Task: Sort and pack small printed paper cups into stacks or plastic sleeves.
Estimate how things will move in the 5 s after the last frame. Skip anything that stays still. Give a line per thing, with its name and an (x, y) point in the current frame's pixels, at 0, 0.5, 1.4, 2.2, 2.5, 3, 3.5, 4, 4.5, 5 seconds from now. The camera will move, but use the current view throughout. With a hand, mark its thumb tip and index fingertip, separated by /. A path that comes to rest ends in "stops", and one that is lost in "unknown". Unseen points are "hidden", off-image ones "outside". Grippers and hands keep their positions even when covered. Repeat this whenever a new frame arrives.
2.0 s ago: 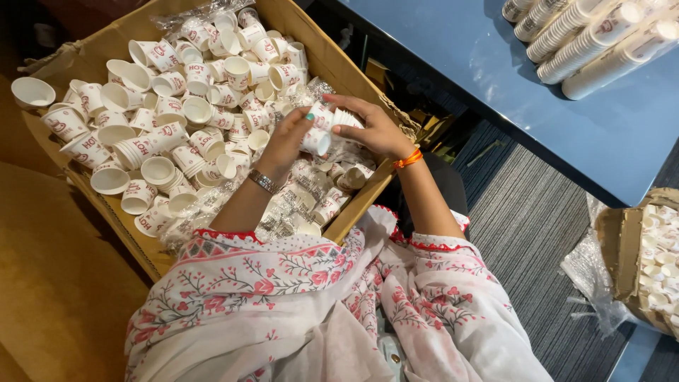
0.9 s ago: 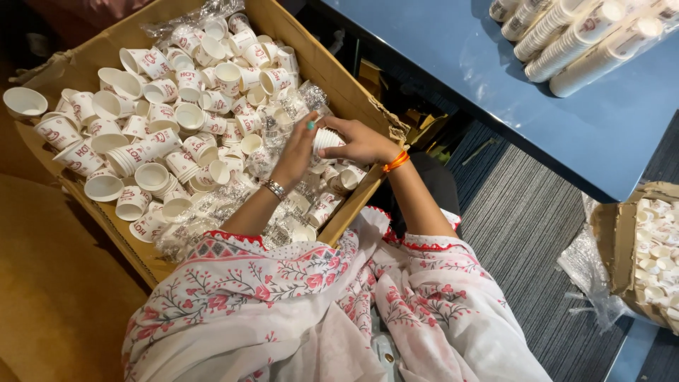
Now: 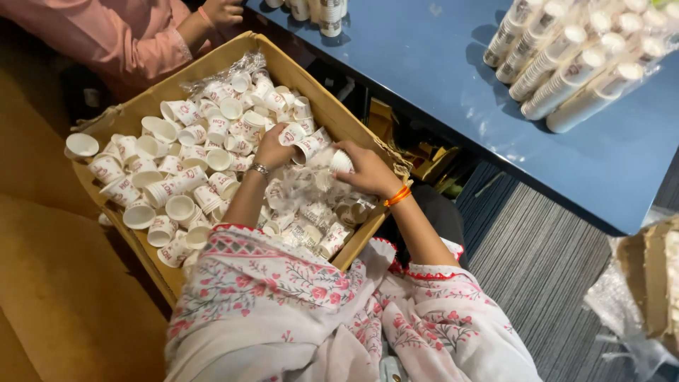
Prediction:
tall stack of paper cups: (341, 162) (331, 183) (438, 203) (572, 189) (579, 172) (573, 146) stops
handful of printed paper cups: (301, 140) (298, 171) hidden hidden hidden hidden hidden hidden hidden hidden
left hand: (299, 147)/(294, 128) (307, 186)/(303, 161) (419, 200)/(413, 179) (481, 196)/(483, 187) (479, 212)/(481, 202) (461, 177)/(466, 160) (334, 204)/(335, 193) (251, 162)/(251, 159) (305, 215)/(308, 191) (306, 179)/(297, 167)
right hand: (335, 177)/(335, 149) (332, 196)/(315, 164) (422, 213)/(432, 184) (524, 192)/(564, 179) (543, 175)/(578, 175) (490, 203)/(518, 190) (343, 160)/(338, 156) (337, 171)/(338, 168) (339, 174)/(341, 171) (333, 170)/(336, 166)

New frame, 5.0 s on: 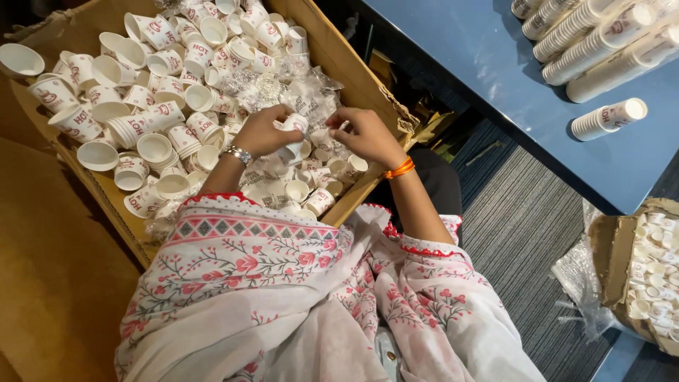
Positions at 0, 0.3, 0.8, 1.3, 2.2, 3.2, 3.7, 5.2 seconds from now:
tall stack of paper cups: (608, 119) (608, 119) (608, 119) (608, 119) (584, 135) (587, 137) (584, 137) (598, 139)
short stack of paper cups: (293, 129) (297, 116) (380, 100) (651, 99) hidden hidden hidden hidden
short stack of paper cups: hidden (326, 132) (429, 145) (536, 244) (622, 122) hidden hidden hidden
left hand: (300, 140)/(291, 124) (295, 106)/(302, 96) (383, 82)/(397, 70) (666, 121)/(652, 68) (567, 158)/(577, 135) (566, 160)/(590, 125) (549, 153)/(581, 128) (559, 153)/(586, 128)
right hand: (332, 133)/(336, 127) (323, 149)/(315, 98) (426, 168)/(442, 124) (549, 255)/(544, 234) (666, 114)/(630, 111) (561, 140)/(589, 133) (556, 145)/(588, 134) (563, 142)/(598, 137)

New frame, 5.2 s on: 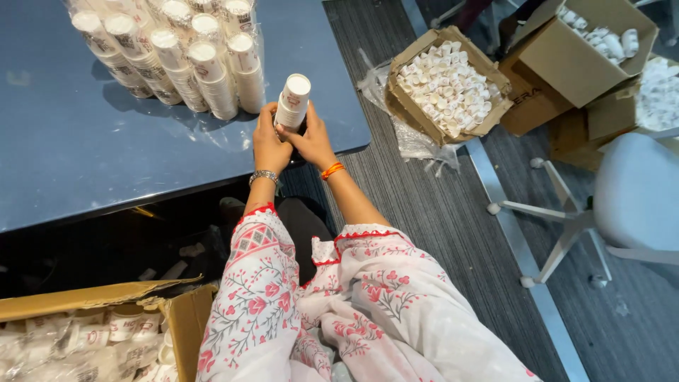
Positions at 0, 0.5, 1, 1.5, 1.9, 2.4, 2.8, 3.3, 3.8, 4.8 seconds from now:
tall stack of paper cups: (292, 104) (291, 109) (287, 105) (288, 110) (288, 110) (289, 110) (289, 110) (289, 110) (280, 105) (286, 84)
left hand: (289, 132)/(278, 105) (294, 134)/(280, 107) (299, 131)/(279, 108) (295, 132)/(281, 110) (295, 133)/(282, 112) (295, 133)/(282, 110) (293, 134)/(281, 110) (297, 135)/(281, 110) (290, 131)/(263, 102) outside
right hand: (279, 129)/(291, 101) (289, 134)/(294, 109) (280, 128)/(288, 112) (280, 132)/(289, 114) (281, 133)/(287, 111) (282, 135)/(287, 111) (282, 135)/(287, 111) (283, 137)/(289, 111) (298, 295)/(283, 294) (150, 338)/(145, 328)

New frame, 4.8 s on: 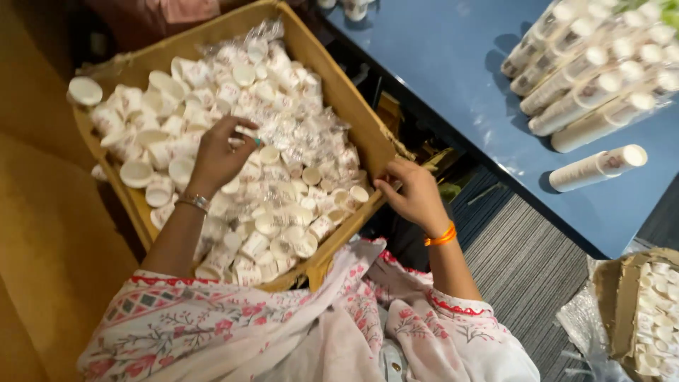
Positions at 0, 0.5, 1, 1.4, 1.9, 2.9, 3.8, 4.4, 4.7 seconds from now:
tall stack of paper cups: (596, 169) (596, 169) (596, 169) (596, 169) (596, 169) (596, 169) (624, 193) (631, 190) (631, 190)
few nested paper cups: hidden hidden (381, 154) (391, 149) (384, 158) (566, 268) (559, 225) (547, 233) (553, 231)
small printed paper cup: hidden hidden hidden hidden hidden hidden hidden (587, 234) outside
left hand: (255, 140)/(253, 128) (279, 114)/(279, 115) (376, 163)/(360, 138) (306, 163)/(309, 140) (314, 174)/(312, 177) (548, 254)/(548, 257) (547, 224)/(546, 218) (549, 231)/(546, 226) (546, 230)/(543, 223)
right hand: (378, 184)/(381, 178) (354, 180)/(354, 173) (376, 167)/(379, 141) (381, 156)/(394, 148) (374, 165)/(387, 154) (558, 267)/(580, 259) (628, 189)/(665, 178) (581, 234)/(589, 217) outside

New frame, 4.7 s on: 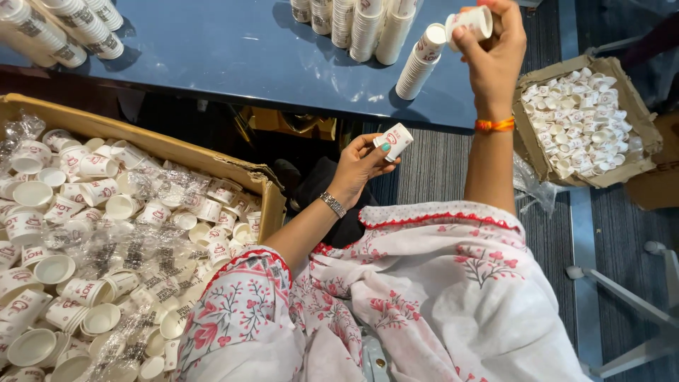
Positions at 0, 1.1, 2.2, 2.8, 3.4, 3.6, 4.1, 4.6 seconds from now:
tall stack of paper cups: (420, 63) (420, 63) (420, 63) (420, 63) (417, 98) (419, 94) (449, 111) (432, 171)
clear plastic sleeve: hidden (188, 191) (456, 177) (459, 58) (422, 92) (425, 89) (453, 110) (434, 167)
left hand: (385, 146)/(385, 139) (219, 208)/(217, 180) (428, 145)/(425, 149) (417, 66)/(417, 76) (396, 99)/(391, 103) (394, 101)/(393, 105) (406, 104)/(405, 102) (425, 118)/(427, 116)
right hand: (458, 27)/(481, 3) (237, 189)/(232, 185) (478, 138)/(455, 140) (456, 59)/(450, 69) (421, 111)/(424, 110) (423, 114)/(425, 108) (424, 123)/(424, 119) (436, 104)/(433, 105)

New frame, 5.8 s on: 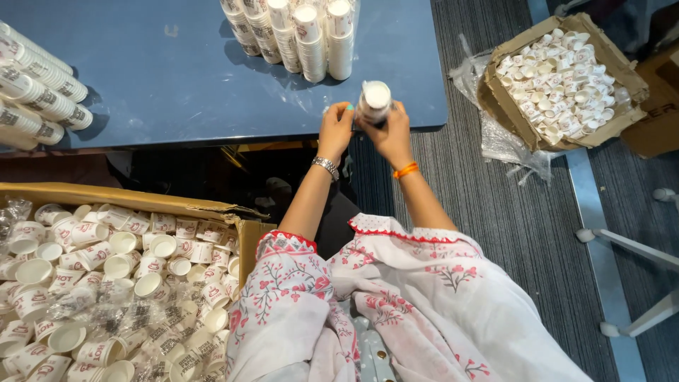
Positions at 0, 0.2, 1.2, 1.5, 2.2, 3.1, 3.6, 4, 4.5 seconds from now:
tall stack of paper cups: (373, 104) (365, 68) (358, 36) stops
clear plastic sleeve: (373, 104) (364, 68) (358, 36) stops
small printed paper cup: hidden hidden hidden hidden (191, 223) (194, 205) (192, 220) (200, 214) (203, 222)
small printed paper cup: hidden hidden hidden hidden hidden (191, 264) (191, 261) (203, 251) (203, 254)
left hand: (350, 108)/(353, 108) (338, 114)/(338, 106) (243, 221)/(229, 205) (246, 230)/(243, 209) (216, 241)/(211, 220) (197, 237)/(203, 233) (199, 233)/(173, 199) (182, 211)/(193, 211) (187, 212)/(207, 218)
right hand: (357, 122)/(369, 103) (349, 96)/(368, 80) (201, 264)/(189, 260) (207, 229)/(204, 224) (200, 236)/(195, 213) (191, 215)/(176, 198) (194, 228)/(179, 212) (189, 229)/(176, 198) (195, 228)/(178, 210)

